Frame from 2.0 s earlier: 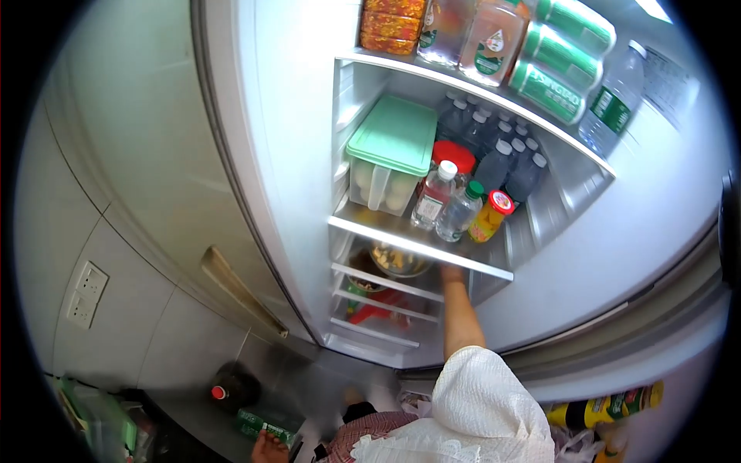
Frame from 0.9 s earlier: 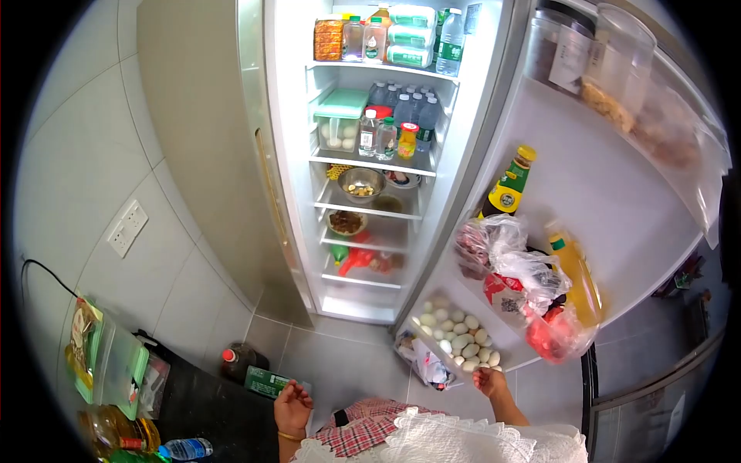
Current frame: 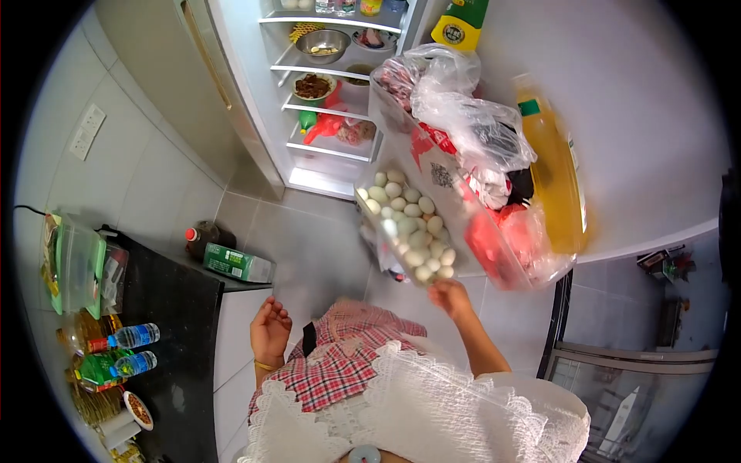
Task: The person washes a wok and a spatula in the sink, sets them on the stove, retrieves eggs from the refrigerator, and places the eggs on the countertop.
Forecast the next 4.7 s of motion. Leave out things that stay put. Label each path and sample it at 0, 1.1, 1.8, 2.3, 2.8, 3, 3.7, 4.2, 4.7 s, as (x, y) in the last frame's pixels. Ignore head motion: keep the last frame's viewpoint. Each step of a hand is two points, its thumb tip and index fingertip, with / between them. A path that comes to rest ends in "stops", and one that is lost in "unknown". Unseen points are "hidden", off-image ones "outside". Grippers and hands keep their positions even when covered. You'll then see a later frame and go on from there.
refrigerator door with shelves: (521, 145) (503, 146) (503, 146) (503, 146) (503, 146) (503, 146) (506, 143) (507, 138) (509, 184)
left hand: (267, 305)/(271, 299) (261, 343)/(263, 337) (274, 327)/(277, 323) (263, 354)/(265, 349) (262, 353)/(264, 348) (262, 348)/(265, 342) (267, 347)/(270, 340) (254, 353)/(257, 346) (201, 317)/(200, 310)
right hand: (439, 283)/(435, 282) (417, 264)/(416, 250) (415, 231)/(420, 217) (373, 201)/(376, 191) (379, 205)/(384, 193) (407, 225)/(411, 218) (430, 276)/(432, 267) (425, 273)/(427, 263) (321, 215)/(323, 208)

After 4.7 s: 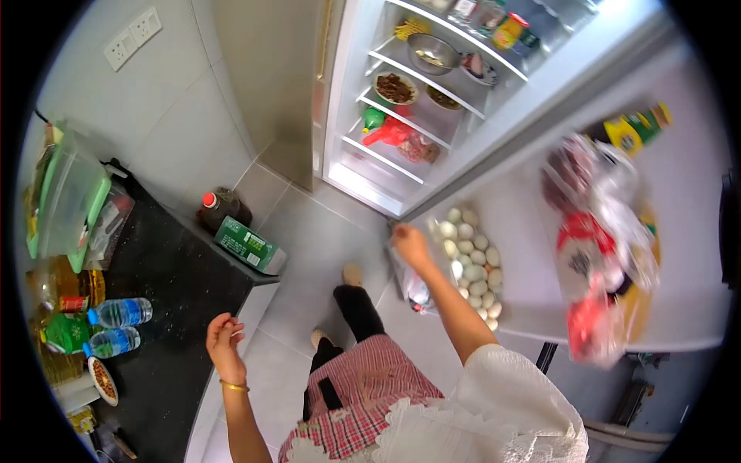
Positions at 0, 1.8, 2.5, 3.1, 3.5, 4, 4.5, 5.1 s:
refrigerator door with shelves: (579, 237) (579, 237) (579, 237) (579, 237) (582, 245) (590, 249) stops

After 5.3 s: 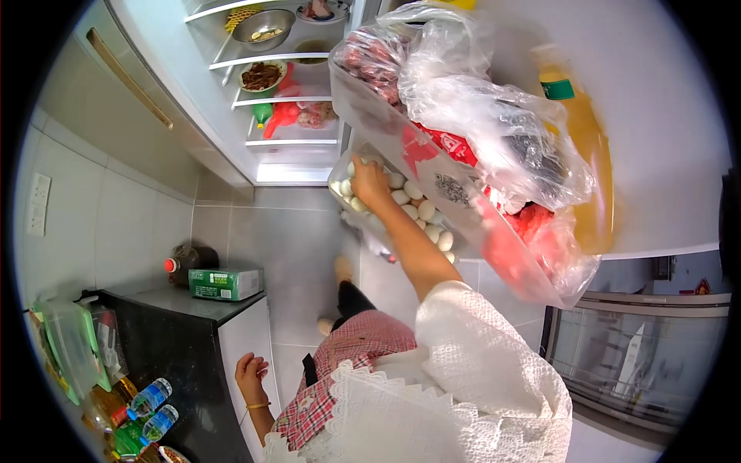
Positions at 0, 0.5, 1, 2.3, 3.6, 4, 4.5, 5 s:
white egg: hidden hidden hidden hidden (427, 223) (424, 226) (421, 231) (417, 237)
left hand: (254, 360)/(254, 355) (260, 373)/(260, 367) (264, 398)/(262, 392) (265, 384)/(264, 378) (265, 383)/(264, 377) (268, 379)/(267, 373) (273, 384)/(272, 378) (271, 386)/(270, 380)
right hand: (357, 179)/(353, 156) (412, 201)/(424, 186) (426, 220)/(429, 204) (413, 231)/(420, 217) (428, 229)/(427, 230) (402, 249)/(393, 236) (407, 248)/(391, 239) (421, 246)/(417, 235)

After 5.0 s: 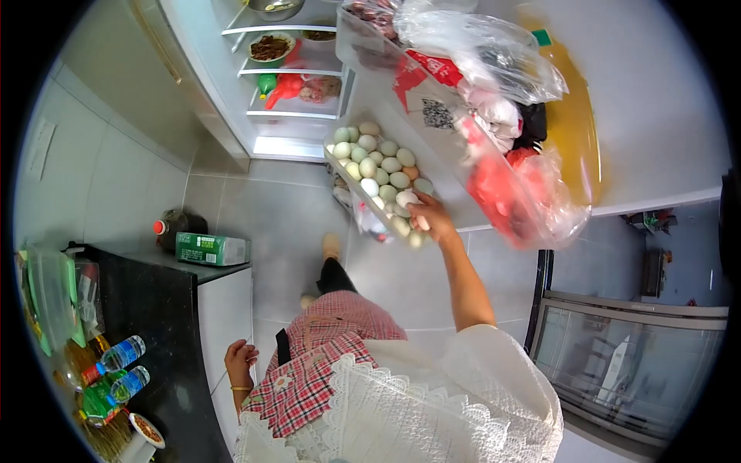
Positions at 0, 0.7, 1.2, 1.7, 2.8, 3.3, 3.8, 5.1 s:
refrigerator door with shelves: (492, 104) (492, 104) (492, 104) (492, 104) (492, 95) (275, 25) (240, 53) hidden
white egg: (406, 199) (328, 297) (298, 375) (248, 384) (244, 395) (234, 411) (222, 403) outside
beige egg: hidden hidden hidden (245, 365) (233, 376) (219, 397) (205, 397) outside
left hand: (244, 347)/(244, 340) (284, 293)/(304, 294) (300, 352)/(317, 345) (229, 358)/(255, 356) (218, 374)/(238, 368) (207, 399)/(219, 386) (199, 405)/(197, 386) outside
right hand: (410, 207)/(407, 198) (335, 305)/(327, 286) (281, 368)/(268, 337) (500, 249)/(494, 249) (474, 276)/(475, 275) (278, 263)/(263, 249) (163, 128)/(161, 116) outside

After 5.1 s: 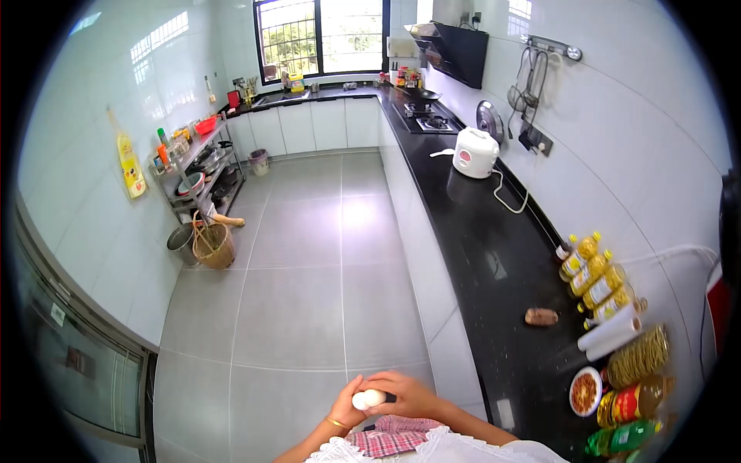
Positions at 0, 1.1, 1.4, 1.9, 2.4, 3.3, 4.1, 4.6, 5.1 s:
white egg: (361, 400) hidden hidden hidden hidden (360, 80) hidden hidden hidden
beige egg: (374, 397) (350, 145) (344, 123) (340, 102) (341, 91) (357, 82) (375, 87) stops
left hand: (356, 376)/(375, 382) (346, 137)/(353, 139) (342, 116)/(348, 118) (337, 98)/(342, 98) (340, 87)/(343, 88) (359, 76)/(360, 78) (374, 83)/(375, 83) stops
right hand: (373, 411)/(366, 389) (350, 134)/(350, 130) (346, 114)/(345, 110) (341, 95)/(342, 93) (341, 85)/(342, 83) (361, 75)/(364, 75) (368, 83)/(371, 85) stops

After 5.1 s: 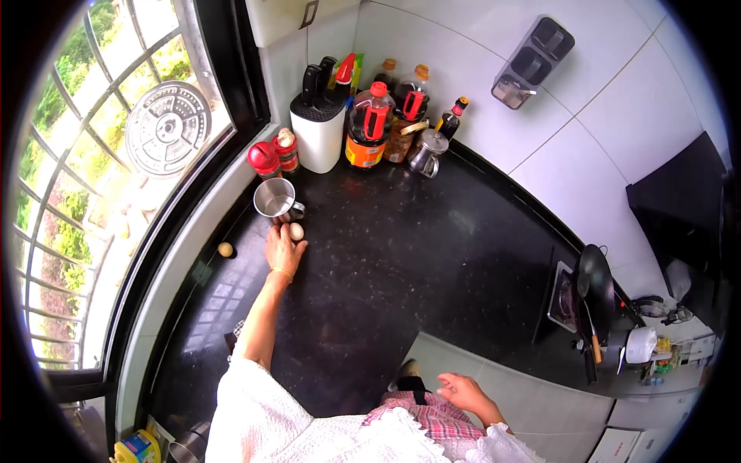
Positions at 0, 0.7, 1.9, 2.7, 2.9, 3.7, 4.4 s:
left hand: (303, 243)/(289, 225) (289, 276)/(265, 254) (293, 283)/(275, 263) (406, 379)/(400, 362) (435, 387)/(428, 374) (490, 424)/(487, 418) (510, 428)/(505, 422)
right hand: (438, 391)/(440, 378) (439, 397)/(439, 383) (450, 396)/(448, 384) (551, 381)/(550, 380) (579, 356)/(576, 360) (581, 349)/(580, 349) (582, 348)/(581, 348)

